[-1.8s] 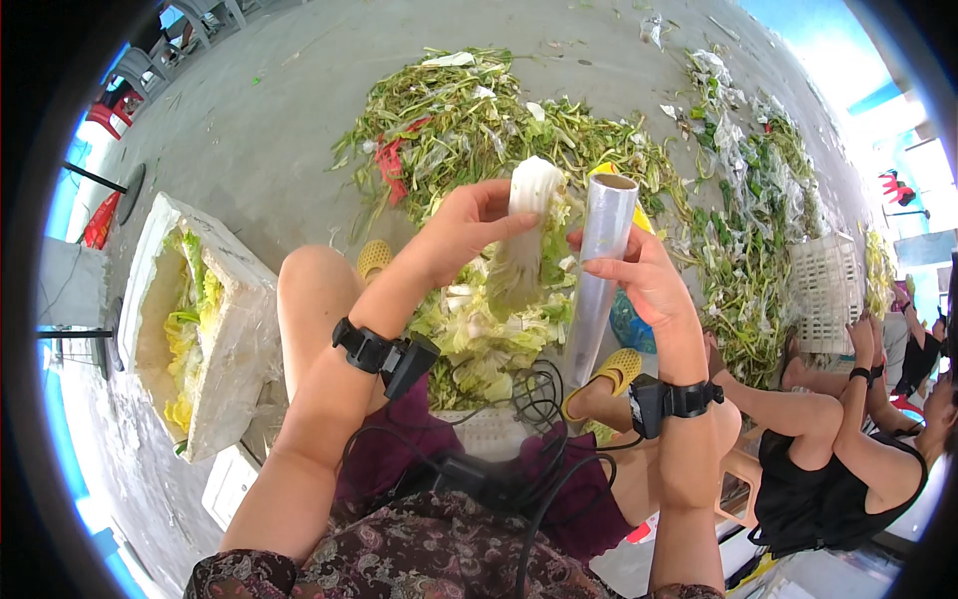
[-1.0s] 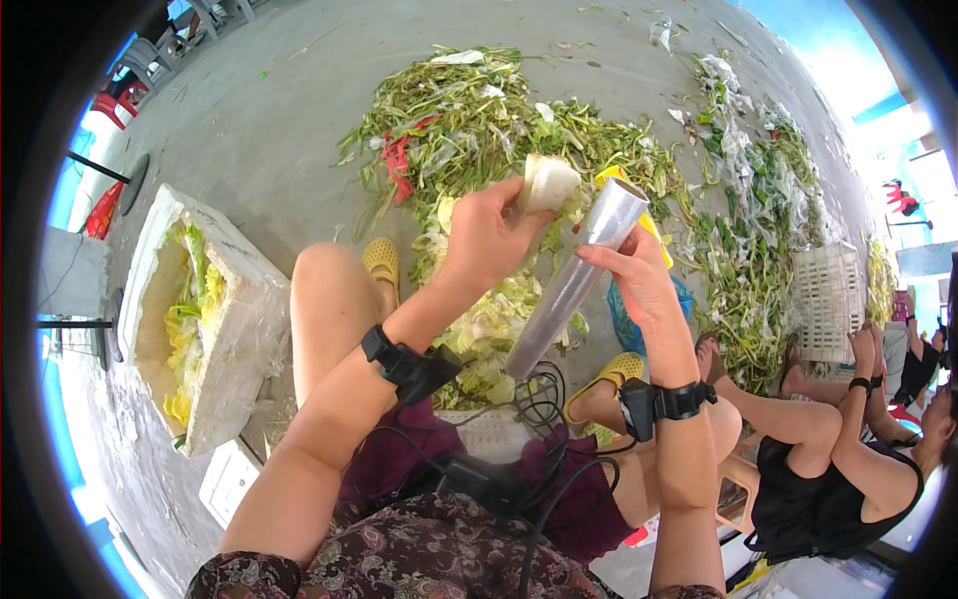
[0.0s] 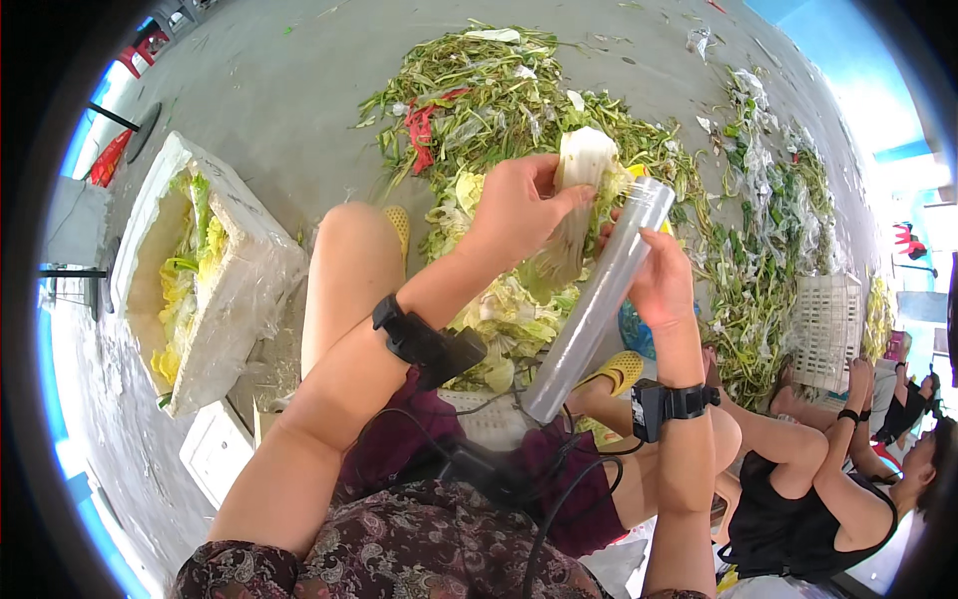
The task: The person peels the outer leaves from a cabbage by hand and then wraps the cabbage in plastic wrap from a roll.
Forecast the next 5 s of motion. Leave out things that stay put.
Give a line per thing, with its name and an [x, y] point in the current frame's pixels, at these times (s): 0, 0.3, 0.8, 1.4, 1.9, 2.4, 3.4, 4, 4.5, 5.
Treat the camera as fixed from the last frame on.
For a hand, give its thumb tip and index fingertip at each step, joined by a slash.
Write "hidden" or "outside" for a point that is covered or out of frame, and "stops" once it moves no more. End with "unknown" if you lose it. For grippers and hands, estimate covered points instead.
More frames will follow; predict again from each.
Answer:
napa cabbage: [573, 210] [579, 184] [591, 174] [586, 170] [616, 192] [607, 192] [611, 212] [604, 255] [602, 250] [593, 258]
roll of clear plastic wrap: [602, 297] [597, 293] [575, 267] [593, 230] [609, 248] [602, 260] [613, 259] [615, 302] [608, 302] [622, 281]
left hand: [585, 196]/[578, 179] [576, 201]/[566, 184] [590, 195]/[582, 174] [577, 195]/[567, 172] [597, 230]/[610, 180] [608, 218]/[605, 183] [595, 198]/[597, 188] [618, 230]/[615, 213] [628, 213]/[639, 202] [620, 220]/[627, 192]
right hand: [651, 229]/[616, 213] [652, 213]/[612, 214] [624, 220]/[622, 200] [600, 214]/[608, 188] [614, 205]/[635, 186] [622, 207]/[638, 192] [635, 214]/[644, 190] [667, 226]/[655, 196] [666, 213]/[644, 188] [649, 204]/[654, 187]

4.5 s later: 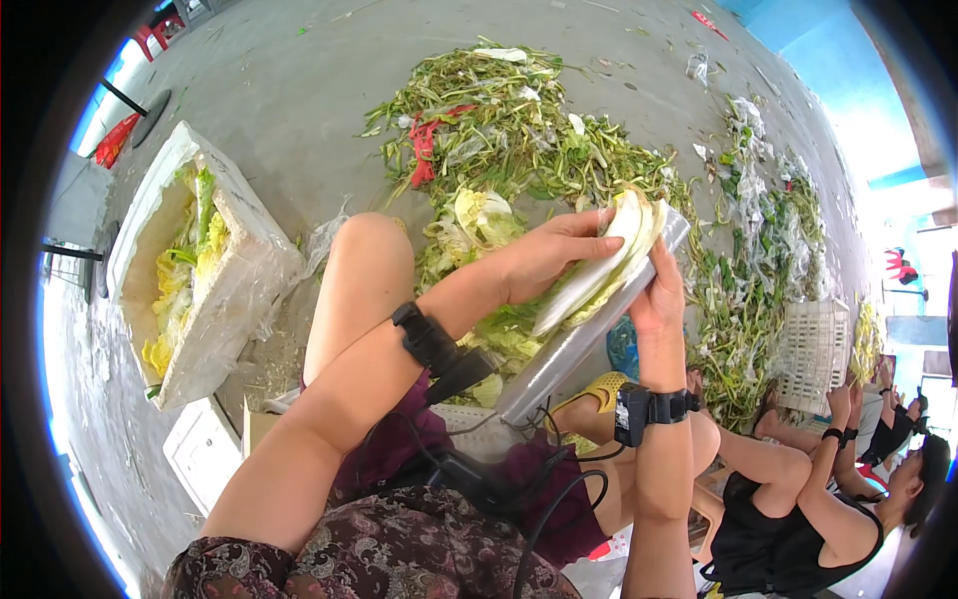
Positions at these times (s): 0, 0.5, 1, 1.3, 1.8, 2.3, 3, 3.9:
napa cabbage: [596, 273] [587, 280] [590, 275] [589, 279] [582, 286] [580, 288] [568, 286] [565, 270]
roll of clear plastic wrap: [599, 322] [613, 302] [612, 306] [611, 308] [606, 317] [601, 315] [602, 302] [594, 283]
left hand: [623, 238]/[634, 229] [615, 245]/[622, 218] [617, 245]/[621, 231] [617, 245]/[623, 233] [621, 257]/[618, 239] [618, 256]/[612, 239] [611, 255]/[609, 234] [589, 250]/[585, 228]

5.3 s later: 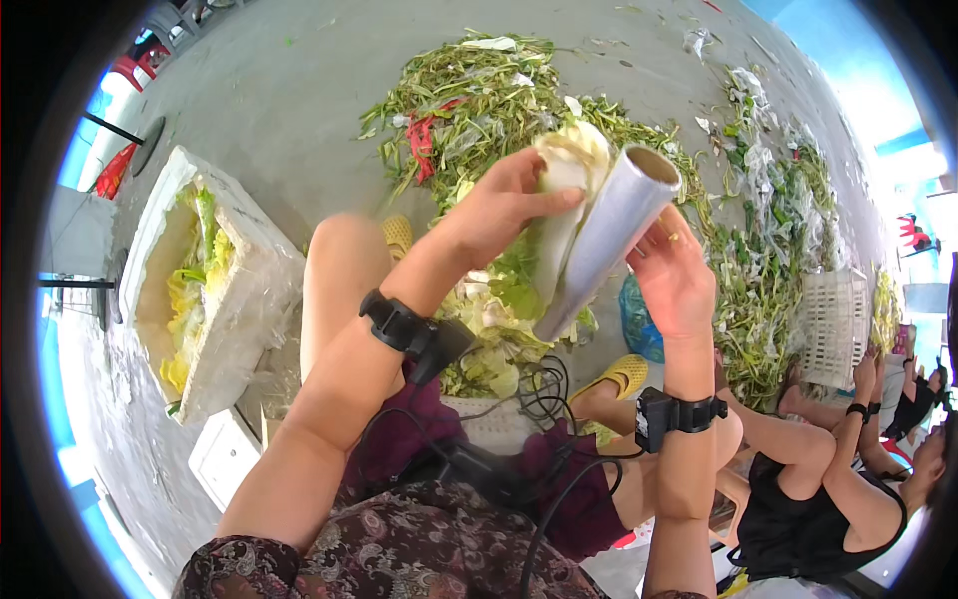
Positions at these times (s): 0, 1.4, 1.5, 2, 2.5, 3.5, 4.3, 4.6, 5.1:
napa cabbage: [557, 222] [550, 223] [547, 222] [536, 216] [545, 222] [545, 223] [545, 209] [538, 202] [517, 190]
roll of clear plastic wrap: [602, 243] [600, 236] [597, 235] [589, 229] [593, 237] [593, 237] [600, 215] [588, 201] [567, 178]
left hand: [580, 194]/[584, 167] [559, 166]/[562, 159] [557, 165]/[559, 158] [550, 160]/[551, 153] [561, 171]/[559, 158] [561, 165]/[558, 159] [545, 147]/[554, 143] [526, 135]/[531, 132] [487, 128]/[489, 121]
right hand: [668, 233]/[642, 194] [619, 215]/[601, 214] [615, 216]/[601, 214] [610, 228]/[596, 208] [602, 232]/[598, 217] [606, 249]/[598, 214] [653, 228]/[640, 194] [652, 220]/[629, 214] [596, 261]/[604, 222]

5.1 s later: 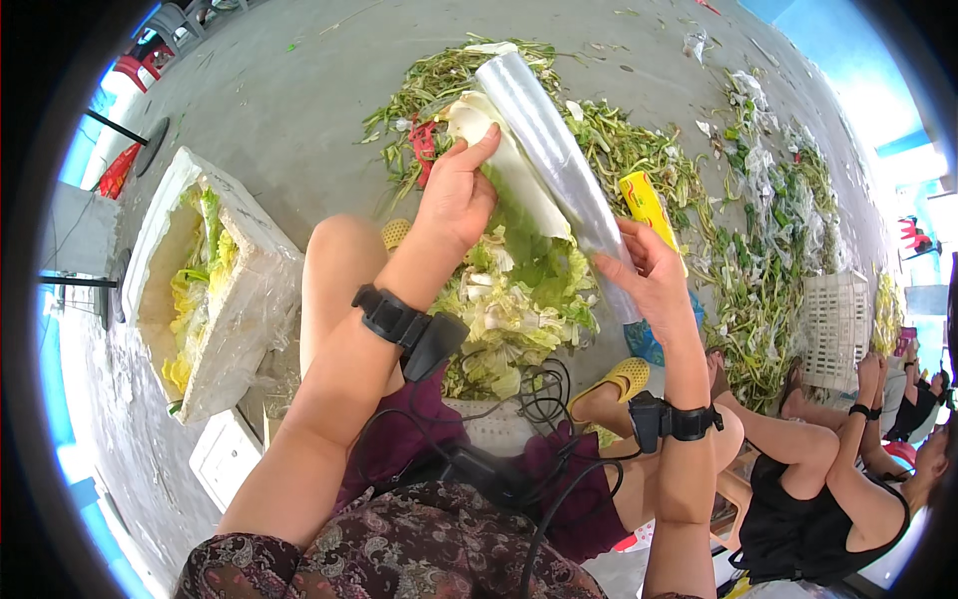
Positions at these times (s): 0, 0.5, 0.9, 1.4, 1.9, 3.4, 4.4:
napa cabbage: [519, 192] [521, 195] [523, 195] [536, 206] [563, 250] [564, 266] [550, 233]
roll of clear plastic wrap: [569, 180] [574, 194] [575, 195] [586, 204] [603, 263] [615, 333] [611, 263]
left hand: [491, 131]/[492, 124] [496, 132]/[496, 128] [506, 132]/[506, 129] [521, 141]/[524, 138] [594, 222]/[593, 194] [606, 234]/[608, 212] [566, 173]/[575, 167]
right hand: [597, 262]/[606, 224] [613, 230]/[591, 238] [608, 231]/[589, 240] [620, 225]/[604, 228] [609, 215]/[631, 192] [664, 224]/[629, 216] [615, 255]/[610, 217]

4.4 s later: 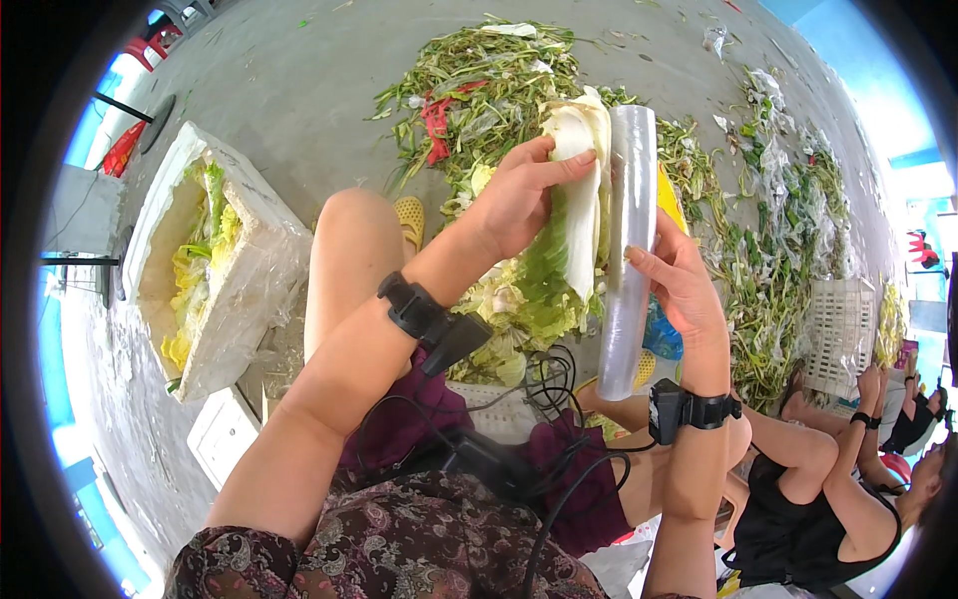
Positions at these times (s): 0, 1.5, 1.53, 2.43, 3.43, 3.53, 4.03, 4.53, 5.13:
napa cabbage: [570, 217] [543, 217] [543, 216] [507, 189] [536, 201] stops
roll of clear plastic wrap: [630, 252] [588, 232] [588, 231] [551, 173] [581, 217] stops
left hand: [590, 156]/[598, 151] [596, 156]/[586, 153] [596, 158]/[585, 154] [506, 91]/[506, 101] [592, 146]/[563, 144] [591, 154]/[563, 149] [579, 146]/[543, 142] [588, 153]/[563, 145] [593, 151]/[565, 147]
right hand: [635, 244]/[630, 204] [580, 259]/[616, 185] [580, 260]/[617, 185] [576, 277]/[599, 232] [576, 216]/[599, 227] [575, 210]/[596, 229] [572, 220]/[588, 227] [589, 227]/[597, 225] [587, 232]/[590, 228]

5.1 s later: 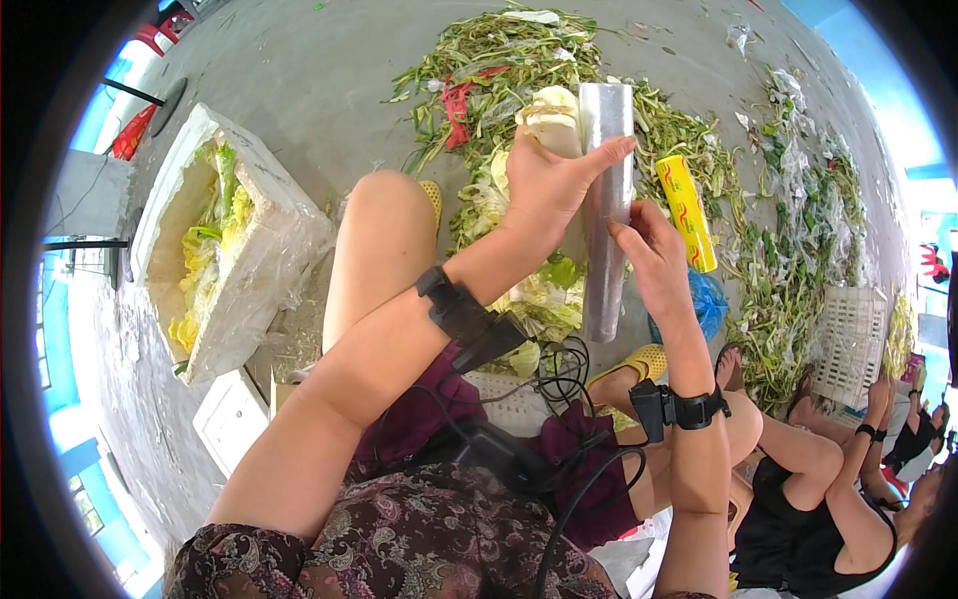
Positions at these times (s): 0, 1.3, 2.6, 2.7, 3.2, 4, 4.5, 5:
napa cabbage: [563, 187] [551, 188] [550, 191] [553, 192] [565, 207] [556, 196] [567, 193] [572, 192]
roll of clear plastic wrap: [606, 210] [595, 187] [594, 190] [597, 191] [604, 218] [599, 222] [611, 211] [618, 218]
left hand: [627, 144]/[597, 138] [569, 97]/[547, 109] [572, 105]/[539, 121] [577, 108]/[543, 123] [599, 133]/[555, 142] [607, 140]/[574, 139] [605, 124]/[566, 126] [614, 125]/[607, 133]
right hand: [615, 226]/[618, 222] [628, 243]/[641, 203] [605, 240]/[618, 200] [606, 240]/[620, 200] [606, 217]/[623, 231] [601, 217]/[602, 234] [653, 226]/[652, 205] [677, 212]/[671, 204]

